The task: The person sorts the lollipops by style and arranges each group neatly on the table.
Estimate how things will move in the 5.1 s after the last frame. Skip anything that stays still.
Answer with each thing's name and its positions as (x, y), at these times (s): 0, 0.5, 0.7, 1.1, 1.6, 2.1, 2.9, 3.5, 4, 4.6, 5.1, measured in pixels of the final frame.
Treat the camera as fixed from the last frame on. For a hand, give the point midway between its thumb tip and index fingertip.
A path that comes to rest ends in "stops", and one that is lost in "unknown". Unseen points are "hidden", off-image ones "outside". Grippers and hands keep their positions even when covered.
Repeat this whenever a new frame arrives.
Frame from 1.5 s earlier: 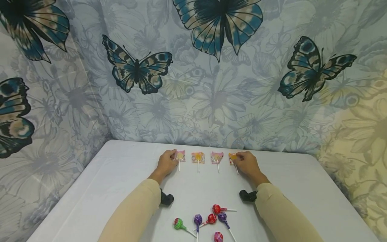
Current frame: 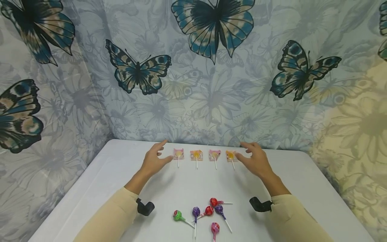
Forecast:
green round lollipop: (178, 216) (178, 216) (178, 216) (178, 216) (178, 216) (178, 216) (179, 214) (169, 189) (168, 176) (170, 171) (171, 173)
left hand: (175, 148) (177, 160) (178, 167) (180, 181) (182, 196) (184, 208) (185, 212) (175, 188) (174, 174) (175, 169) (176, 171)
right hand: (244, 149) (246, 157) (246, 162) (244, 176) (236, 193) (228, 200) (227, 202) (227, 203) (226, 203) (226, 205) (225, 207)

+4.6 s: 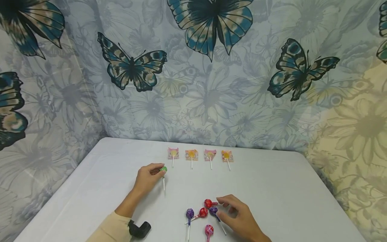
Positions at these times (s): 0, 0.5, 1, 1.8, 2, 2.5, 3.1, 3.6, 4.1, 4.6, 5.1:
purple round lollipop: (213, 212) (213, 212) (213, 212) (215, 214) (217, 212) (219, 208) (221, 200) (209, 179) (197, 167) (187, 165) (181, 169)
right hand: (221, 206) (220, 209) (219, 213) (219, 215) (219, 213) (222, 209) (224, 201) (213, 181) (201, 168) (190, 164) (185, 168)

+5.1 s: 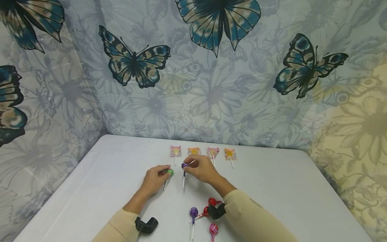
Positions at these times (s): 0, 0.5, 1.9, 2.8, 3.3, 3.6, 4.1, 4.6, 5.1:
right hand: (188, 167) (187, 169) (184, 173) (194, 165) (206, 168) (213, 176) (217, 190) (218, 198) (218, 204)

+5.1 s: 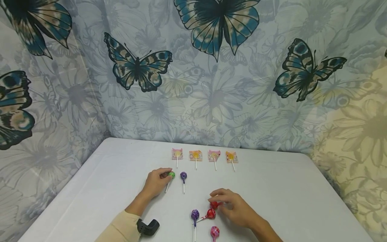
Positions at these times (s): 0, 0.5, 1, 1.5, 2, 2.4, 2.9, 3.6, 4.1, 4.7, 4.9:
red round lollipop: (214, 205) (216, 207) (217, 208) (220, 205) (222, 200) (221, 191) (217, 181) (210, 171) (207, 167) (202, 169) (200, 171)
right hand: (219, 206) (218, 209) (218, 211) (220, 208) (222, 200) (223, 192) (219, 182) (213, 171) (209, 167) (205, 169) (204, 171)

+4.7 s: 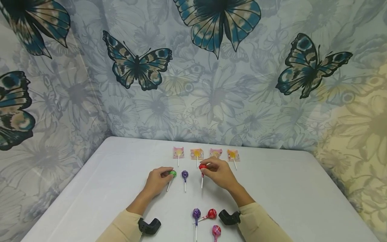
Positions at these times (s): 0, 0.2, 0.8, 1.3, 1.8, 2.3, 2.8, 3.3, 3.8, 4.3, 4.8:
red round lollipop: (203, 168) (201, 170) (199, 174) stops
right hand: (206, 168) (205, 170) (202, 174) (202, 175) (203, 175) (204, 173) (210, 170) (212, 176) (218, 190) (224, 208) (224, 222)

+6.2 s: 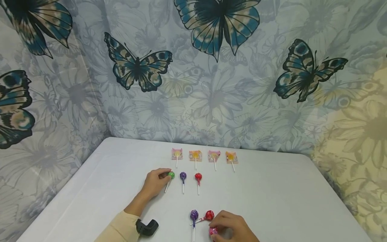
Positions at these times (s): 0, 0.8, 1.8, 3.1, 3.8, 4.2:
pink round lollipop: (213, 233) (221, 221) (227, 183) (217, 167) (213, 171) (212, 173)
right hand: (214, 232) (224, 223) (233, 185) (222, 167) (218, 170) (217, 173)

